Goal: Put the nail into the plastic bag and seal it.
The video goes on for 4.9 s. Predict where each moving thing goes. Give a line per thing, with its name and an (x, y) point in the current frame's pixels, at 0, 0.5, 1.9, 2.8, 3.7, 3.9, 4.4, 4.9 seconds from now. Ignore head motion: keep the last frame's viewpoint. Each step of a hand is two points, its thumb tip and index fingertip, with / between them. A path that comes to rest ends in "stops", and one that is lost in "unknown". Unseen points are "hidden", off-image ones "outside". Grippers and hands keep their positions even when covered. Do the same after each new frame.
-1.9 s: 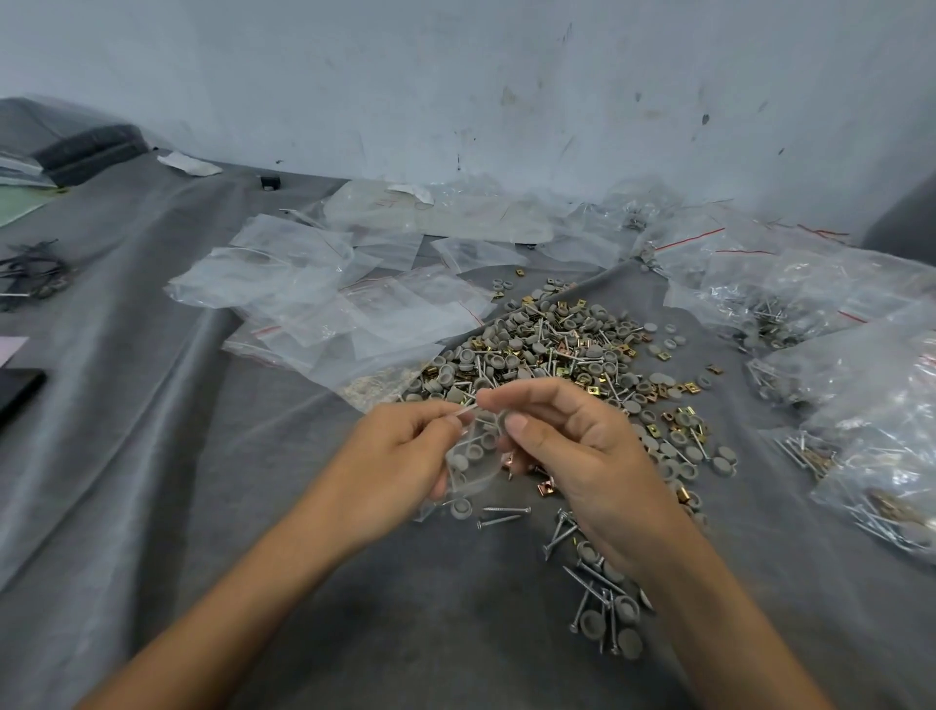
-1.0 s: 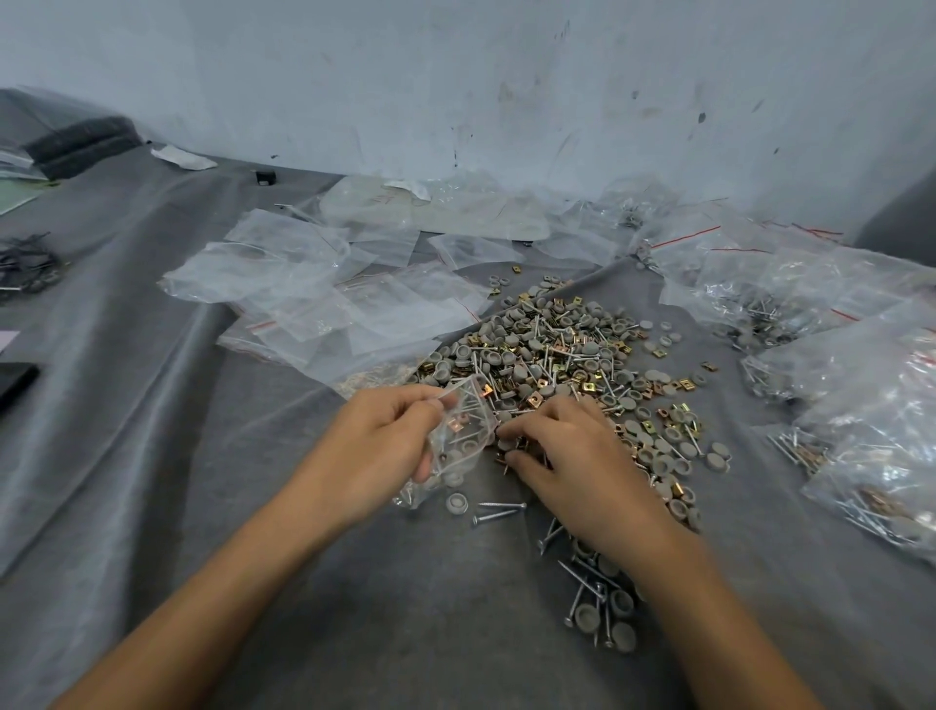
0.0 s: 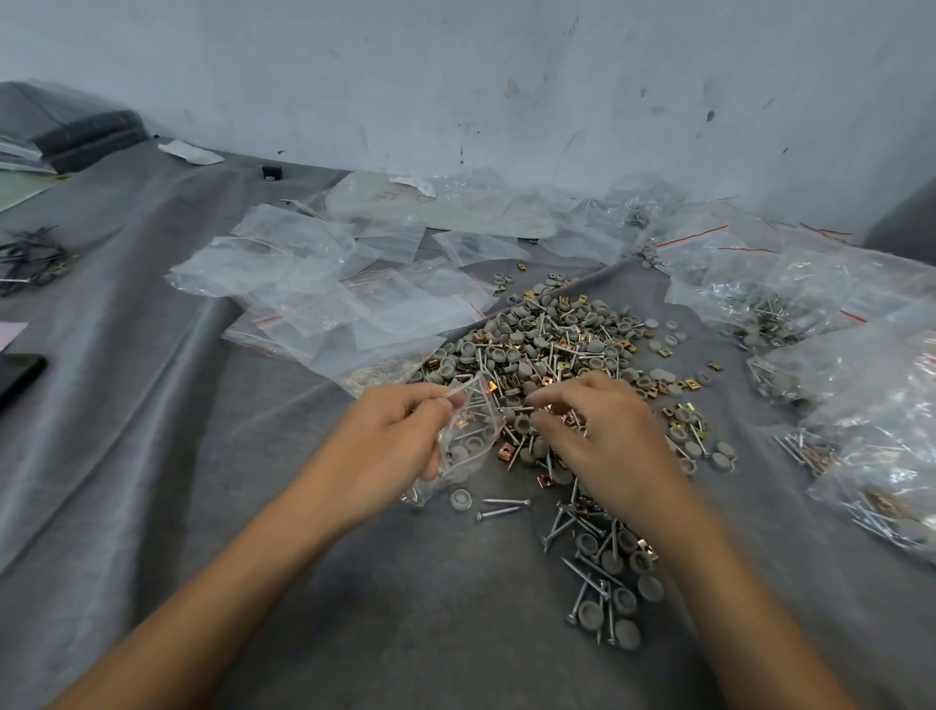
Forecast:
silver nail: hidden hidden hidden hidden (514, 391) (497, 414) hidden hidden
right hand: (533, 414)/(527, 395) (523, 425)/(533, 422) (516, 408)/(502, 399) (528, 433)/(524, 407) (524, 399)/(518, 401) (507, 421)/(500, 413) (500, 422)/(493, 407) (497, 426)/(486, 404)

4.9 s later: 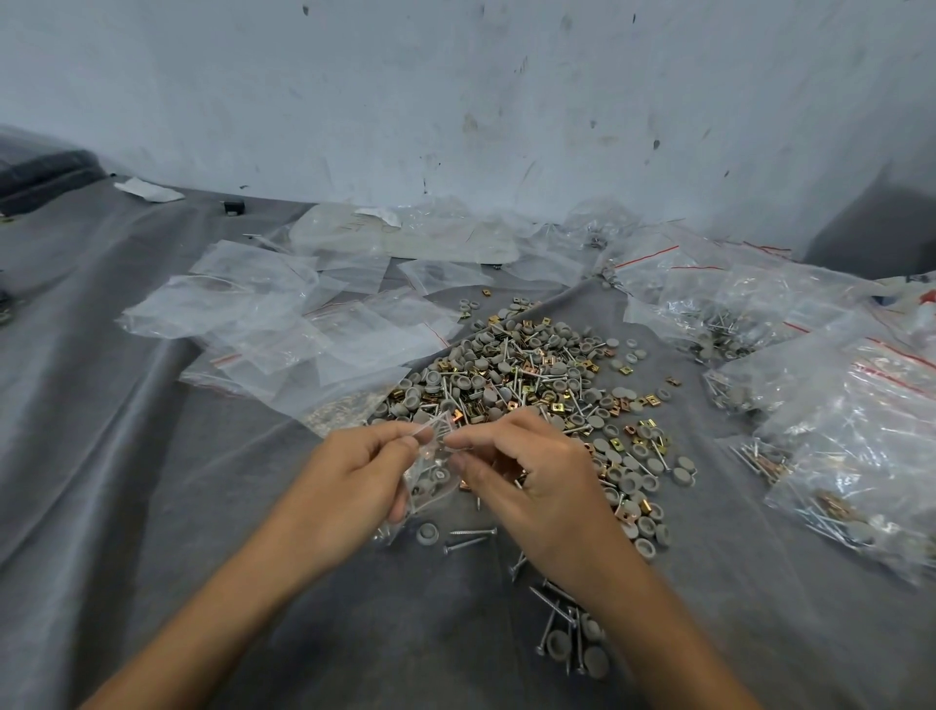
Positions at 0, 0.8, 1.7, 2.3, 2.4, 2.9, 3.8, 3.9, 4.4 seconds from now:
small clear zip bag with red seal line: (424, 474) (401, 442) (415, 452) (432, 458) (431, 458) (416, 446) (392, 431) (396, 431) (400, 435)
pair of silver nails: (469, 537) (469, 537) hidden hidden (459, 439) hidden hidden hidden hidden
left hand: (408, 431)/(442, 430) (371, 400)/(404, 399) (388, 412)/(422, 410) (405, 420)/(443, 417) (412, 419)/(449, 409) (383, 408)/(421, 408) (360, 389)/(396, 388) (363, 390)/(399, 388) (368, 393)/(404, 390)
right hand: (457, 458)/(446, 435) (503, 440)/(490, 434) (481, 476)/(488, 487) (479, 447)/(482, 466) (468, 446)/(465, 459) (490, 406)/(480, 388) (450, 424)/(448, 416) (452, 427)/(450, 415) (452, 437)/(455, 422)

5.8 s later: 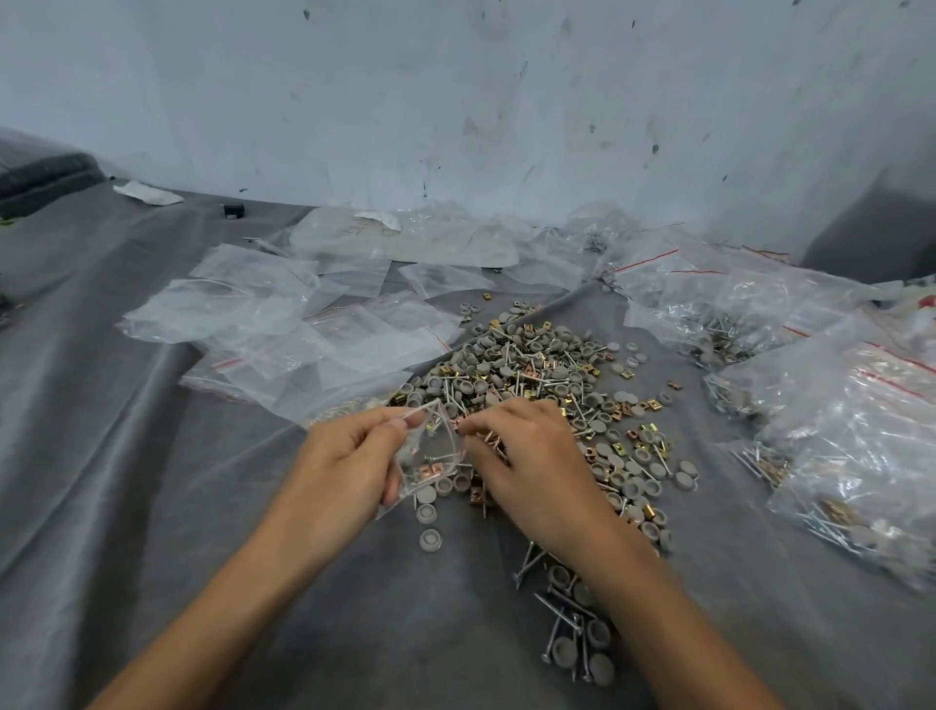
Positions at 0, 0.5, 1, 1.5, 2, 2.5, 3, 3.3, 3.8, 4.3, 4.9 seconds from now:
small clear zip bag with red seal line: (423, 455) (419, 453) (422, 455) (357, 445) (194, 388) (241, 346) (232, 374) (344, 426) (358, 440) (367, 443) (382, 460)
left hand: (392, 414)/(428, 411) (389, 413)/(423, 412) (393, 413)/(427, 410) (338, 382)/(368, 396) (162, 396)/(206, 366) (198, 303)/(224, 311) (225, 292)/(230, 331) (348, 390)/(368, 391) (367, 401)/(386, 412) (371, 406)/(401, 402) (399, 431)/(424, 436)
right hand: (466, 435)/(461, 423) (453, 457)/(460, 449) (491, 415)/(490, 423) (490, 424)/(477, 409) (492, 440)/(478, 434) (484, 451)/(470, 450) (493, 454)/(484, 450) (446, 479)/(434, 475) (436, 499)/(446, 499) (422, 477)/(408, 468) (451, 449)/(453, 445)

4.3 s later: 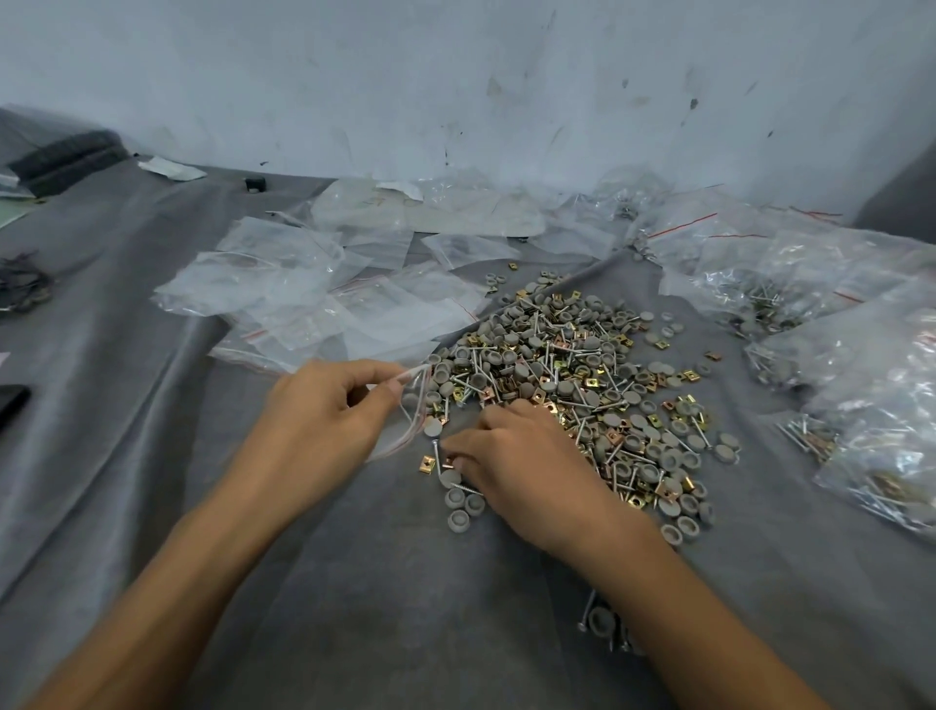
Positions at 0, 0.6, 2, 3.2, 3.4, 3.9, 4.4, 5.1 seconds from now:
small clear zip bag with red seal line: (398, 411) (414, 429) (380, 404) (402, 415) (418, 427) (420, 423) (419, 424) (436, 435)
left hand: (401, 374)/(432, 370) (430, 400)/(456, 405) (365, 376)/(401, 359) (384, 390)/(423, 374) (408, 404)/(442, 392) (404, 403)/(439, 388) (402, 405)/(442, 388) (422, 417)/(468, 397)
right hand: (453, 447)/(438, 438) (483, 419)/(485, 414) (420, 450)/(420, 444) (452, 426)/(446, 433) (493, 374)/(484, 372) (522, 375)/(513, 374) (505, 477)/(512, 460) (520, 412)/(535, 436)

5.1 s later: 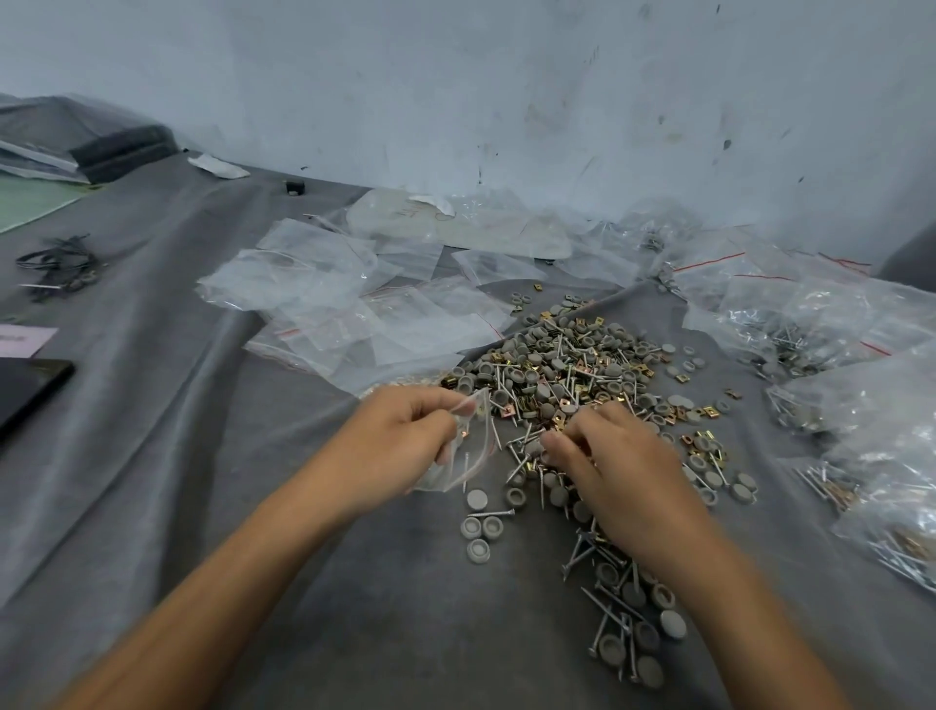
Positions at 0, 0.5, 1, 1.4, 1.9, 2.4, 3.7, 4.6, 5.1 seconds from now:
small clear zip bag with red seal line: (461, 447) (473, 429) (487, 426) (490, 426) (484, 419) (482, 420) (448, 453) (488, 517) (527, 500)
left hand: (449, 427)/(495, 413) (444, 403)/(474, 403) (446, 398)/(478, 411) (449, 402)/(486, 409) (440, 388)/(477, 398) (448, 393)/(476, 406) (460, 413)/(509, 392) (527, 450)/(528, 494) (530, 447)/(533, 471)
right hand: (544, 432)/(556, 457) (517, 423)/(512, 427) (514, 480)/(517, 469) (494, 415)/(507, 422) (504, 403)/(512, 404) (526, 373)/(546, 398) (513, 473)/(471, 457) (605, 534)/(584, 397) (671, 461)/(692, 473)

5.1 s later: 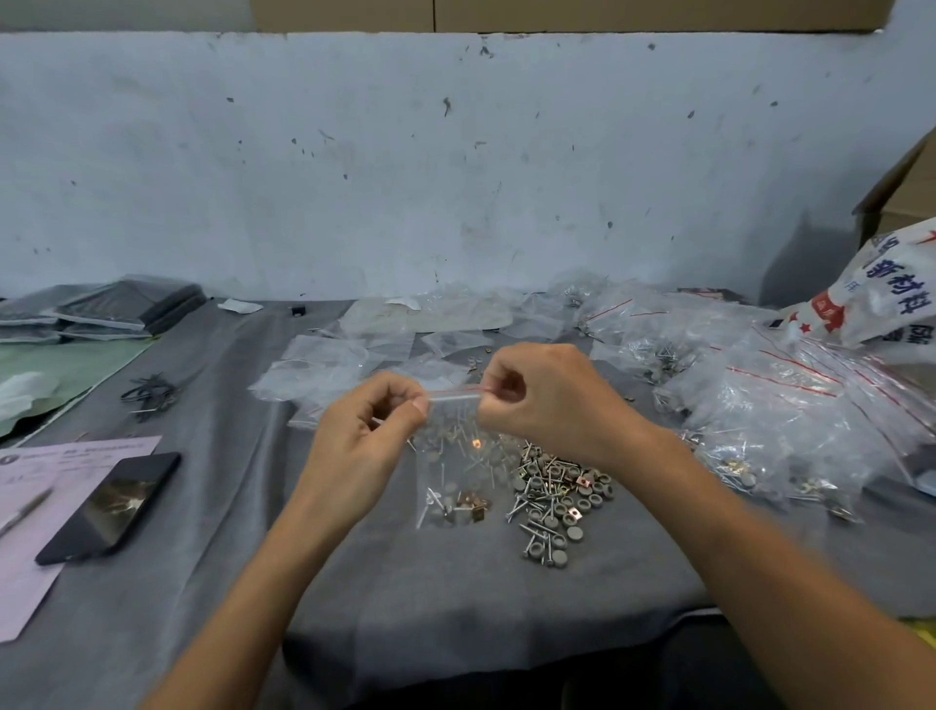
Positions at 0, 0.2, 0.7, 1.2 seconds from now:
small clear zip bag with red seal line: (461, 458) (465, 445) (456, 469) (781, 411)
left hand: (425, 402)/(429, 411) (411, 394)/(414, 403) (426, 422)/(423, 425) (419, 436)/(411, 432)
right hand: (481, 403)/(493, 408) (510, 386)/(522, 393) (477, 462)/(479, 429) (719, 379)/(734, 362)

